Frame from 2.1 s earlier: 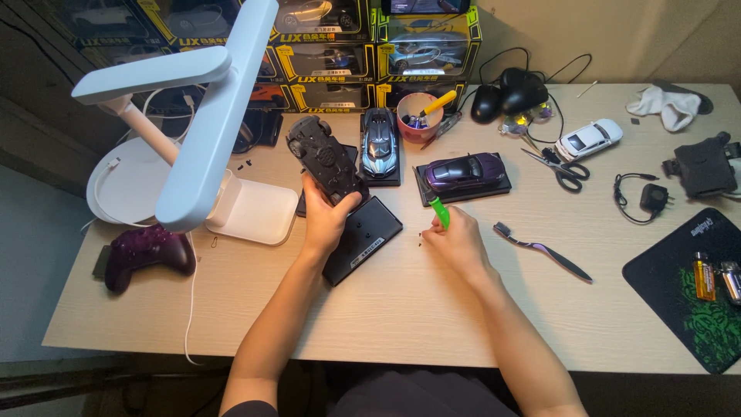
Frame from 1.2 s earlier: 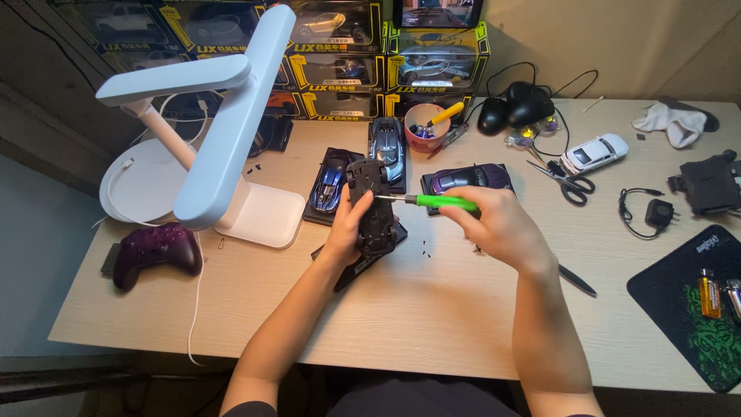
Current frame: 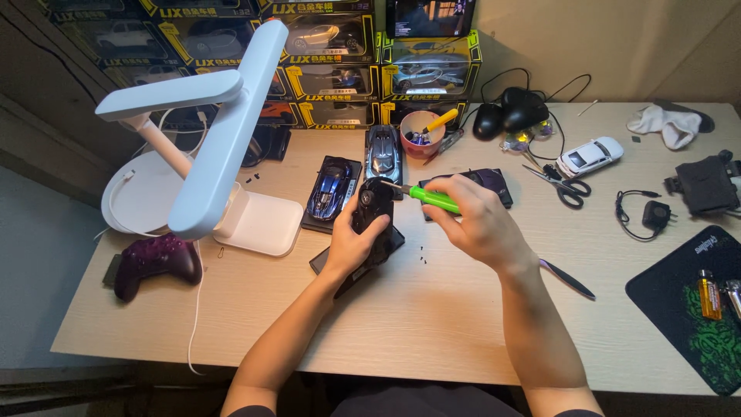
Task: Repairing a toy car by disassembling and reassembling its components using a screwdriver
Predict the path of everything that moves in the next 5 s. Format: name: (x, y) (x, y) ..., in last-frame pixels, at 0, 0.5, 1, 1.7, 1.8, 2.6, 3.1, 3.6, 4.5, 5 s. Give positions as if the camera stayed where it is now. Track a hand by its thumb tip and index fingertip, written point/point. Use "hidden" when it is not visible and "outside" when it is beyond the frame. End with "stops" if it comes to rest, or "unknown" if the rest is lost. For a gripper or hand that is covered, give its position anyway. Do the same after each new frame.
green-handled screwdriver: (424, 196) (424, 190) (422, 193) (425, 189) (424, 186) (428, 185) (427, 187) (431, 186) (427, 189) (462, 164)
right hand: (425, 200)/(424, 189) (428, 196)/(436, 174) (436, 190)/(442, 207) (445, 180)/(442, 189) (436, 190)/(443, 181) (451, 179)/(444, 164) (440, 197)/(447, 165) (461, 175)/(453, 154) (445, 185)/(448, 149) (466, 177)/(464, 166)

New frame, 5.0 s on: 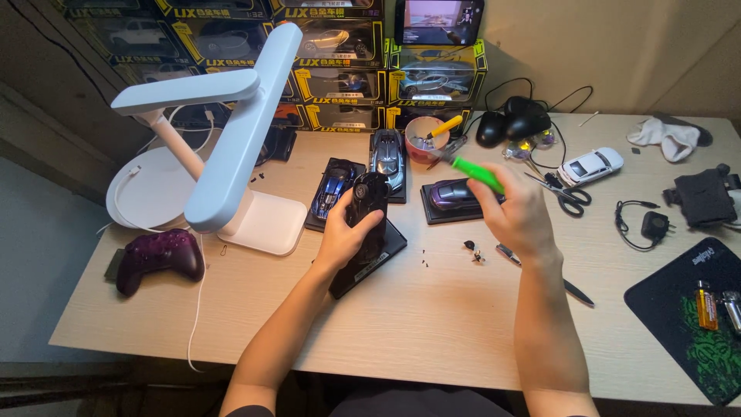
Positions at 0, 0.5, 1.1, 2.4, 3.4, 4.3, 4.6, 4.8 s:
black toy car: (368, 213) (372, 207) (373, 208) (359, 215) (348, 206) stops
green-handled screwdriver: (467, 168) (451, 179) (434, 188) (417, 190) (406, 210) stops
left hand: (382, 212)/(371, 187) (369, 215)/(373, 186) (362, 210)/(381, 196) (370, 204)/(359, 181) (362, 202)/(351, 180) stops
right hand: (471, 181)/(469, 170) (427, 182)/(416, 203) (416, 188)/(389, 199) (440, 191)/(434, 193) (423, 218)/(422, 227) (426, 210)/(423, 222) (416, 214)/(426, 210) (427, 201)/(431, 226)

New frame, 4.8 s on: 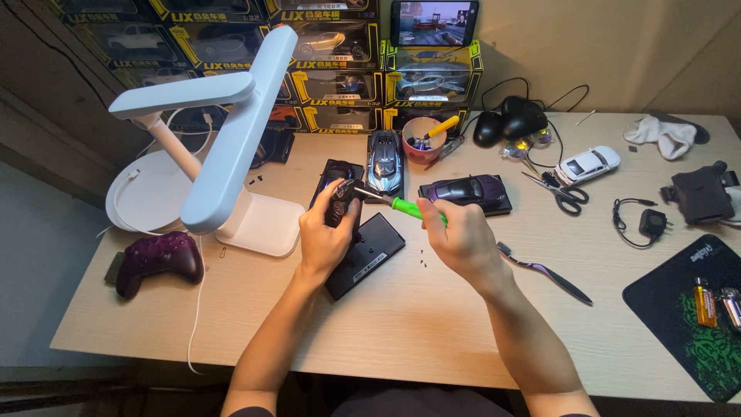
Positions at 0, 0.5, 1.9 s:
right hand: (422, 200)/(427, 225) (418, 206)/(421, 225) (416, 208)/(415, 213)

